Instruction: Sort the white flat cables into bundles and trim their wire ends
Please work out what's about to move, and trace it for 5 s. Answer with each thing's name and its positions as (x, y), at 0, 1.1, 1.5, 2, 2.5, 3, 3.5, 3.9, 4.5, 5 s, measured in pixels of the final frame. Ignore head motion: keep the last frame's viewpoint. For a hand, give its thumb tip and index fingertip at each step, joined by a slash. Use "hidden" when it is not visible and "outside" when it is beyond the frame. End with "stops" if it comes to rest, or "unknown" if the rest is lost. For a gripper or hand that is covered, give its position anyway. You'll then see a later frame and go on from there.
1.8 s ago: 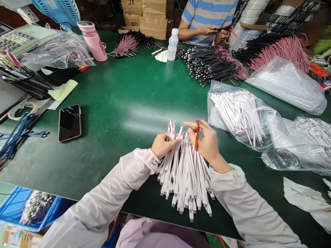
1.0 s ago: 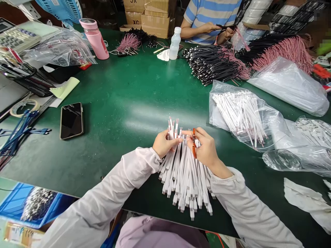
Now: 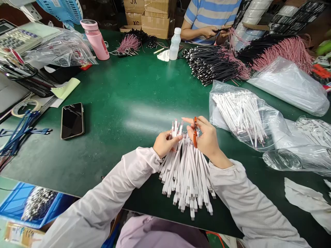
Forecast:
red-handled scissors: (195, 132) (190, 141) (189, 141) (193, 135) (193, 136) (196, 133) (194, 133) (192, 132) (196, 134) (195, 134)
left hand: (185, 136)/(180, 139) (182, 134)/(180, 135) (182, 135)/(180, 135) (183, 138)/(179, 135) (182, 133)/(179, 135) (183, 134)/(183, 134) (182, 131)/(181, 131) (182, 133)/(179, 132) (181, 133)/(180, 129) (183, 134)/(180, 133)
right hand: (190, 128)/(183, 120) (179, 141)/(189, 153) (178, 140)/(189, 152) (187, 136)/(182, 129) (189, 137)/(183, 133) (191, 132)/(185, 127) (194, 132)/(189, 129) (197, 132)/(192, 129) (192, 134)/(186, 127) (189, 135)/(184, 130)

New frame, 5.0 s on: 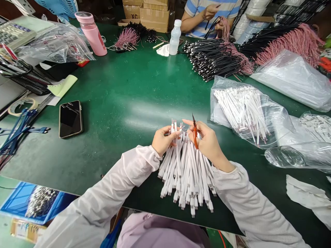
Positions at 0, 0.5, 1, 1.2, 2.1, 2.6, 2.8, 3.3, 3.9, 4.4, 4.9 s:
red-handled scissors: (195, 132) (193, 129) (197, 127) (199, 129) (200, 130) (190, 136) (186, 137) (190, 135) (195, 132) stops
left hand: (183, 131)/(180, 130) (185, 133)/(180, 137) (185, 145)/(181, 140) (183, 138)/(177, 138) (175, 149)/(174, 150) (182, 137)/(177, 139) (179, 135)/(176, 136) (181, 132)/(175, 136) (182, 132)/(179, 135) (181, 131)/(177, 136) (182, 132)/(179, 134)
right hand: (189, 132)/(184, 127) (187, 128)/(181, 124) (188, 126)/(190, 129) (193, 128)/(194, 131) (197, 132)/(191, 131) (186, 135)/(180, 132) (184, 139)/(175, 131) (185, 134)/(183, 138) (188, 129)/(183, 121) (188, 130)/(182, 124) (188, 130)/(183, 125)

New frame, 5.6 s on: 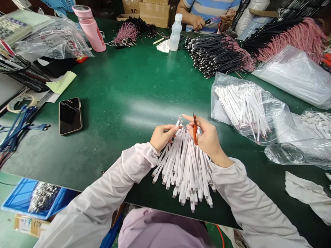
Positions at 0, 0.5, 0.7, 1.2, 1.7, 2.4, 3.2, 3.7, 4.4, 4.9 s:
red-handled scissors: (195, 130) (195, 127) (197, 126) (189, 129) (189, 130) (188, 128) (193, 125) (186, 134) (243, 162) (249, 165)
large bundle of white flat cables: (184, 167) (184, 166) (183, 166) (183, 166) (183, 166) (183, 166) (182, 166) (183, 167) (186, 161) (179, 156)
left hand: (182, 127)/(182, 128) (180, 128)/(182, 128) (180, 127)/(181, 127) (178, 130)/(174, 130) (179, 127)/(173, 129) (177, 126)/(174, 127) (178, 129)/(176, 125) (180, 131)/(176, 132) (163, 147)/(165, 139) (189, 200)/(192, 180)
right hand: (188, 126)/(183, 118) (190, 124)/(184, 121) (191, 124)/(186, 121) (185, 129)/(178, 123) (186, 130)/(182, 131) (192, 127)/(187, 125) (195, 125)/(191, 123) (183, 134)/(179, 133) (235, 159)/(234, 158) (174, 159)/(176, 148)

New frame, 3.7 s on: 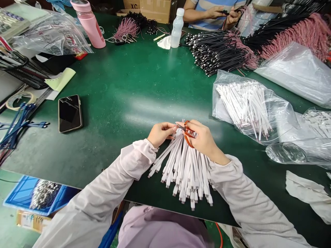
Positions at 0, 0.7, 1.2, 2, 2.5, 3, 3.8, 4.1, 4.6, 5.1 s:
red-handled scissors: (187, 133) (244, 161) (251, 165) stops
large bundle of white flat cables: (183, 165) (187, 160) (180, 155) (231, 154) hidden hidden (81, 142) (79, 121) (68, 118) (71, 122)
crumpled white tissue: (309, 192) (309, 192) (309, 192) (309, 192) (309, 192) (291, 184) (179, 109) (185, 109) (157, 113) (134, 88)
left hand: (181, 130)/(177, 130) (164, 145)/(165, 137) (189, 199)/(193, 179) (179, 198)/(185, 193) unknown
right hand: (184, 132)/(180, 132) (237, 158)/(235, 158) (175, 158)/(177, 146) (215, 138)/(215, 126) (251, 195)/(244, 175) (309, 193)/(298, 181) (183, 115)/(175, 107) (189, 118)/(178, 108) (166, 109)/(156, 107) (141, 90)/(130, 86)

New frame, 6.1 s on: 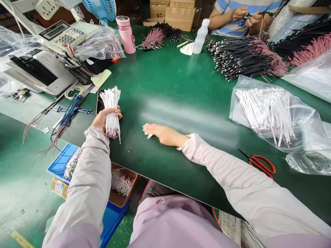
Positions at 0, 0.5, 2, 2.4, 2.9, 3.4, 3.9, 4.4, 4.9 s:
large bundle of white flat cables: (111, 112) (117, 112) (171, 137) (178, 142) (166, 136) (158, 132) (150, 128) stops
smaller bundle of white flat cables: hidden hidden hidden hidden (187, 142) (217, 153) (201, 201) (208, 201) (208, 202)
crumpled white tissue: (148, 132) (204, 119) (319, 204) stops
left hand: (118, 110)/(118, 106) (126, 113)/(126, 113) (184, 136)/(182, 134) (185, 137)/(187, 134) (179, 136)/(174, 132) unknown
right hand: (158, 134)/(144, 134) (206, 125)/(194, 117) (238, 161)/(230, 153) (190, 132)/(190, 137) (181, 139)/(183, 134) (212, 141)/(207, 133) (216, 231)/(192, 219) (247, 158)/(222, 142) (241, 183)/(224, 165)

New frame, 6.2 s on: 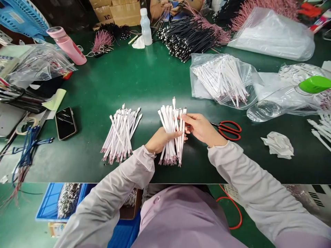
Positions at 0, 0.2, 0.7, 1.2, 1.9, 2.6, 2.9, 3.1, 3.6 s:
left hand: (187, 133)/(186, 129) (185, 133)/(184, 129) (178, 128)/(180, 134) (180, 130)/(181, 134) (180, 129)/(179, 136) stops
right hand: (181, 115)/(182, 124) (182, 115)/(182, 122) (180, 118)/(180, 121) (179, 117)/(182, 122) (178, 120)/(185, 130) (179, 123)/(177, 127) stops

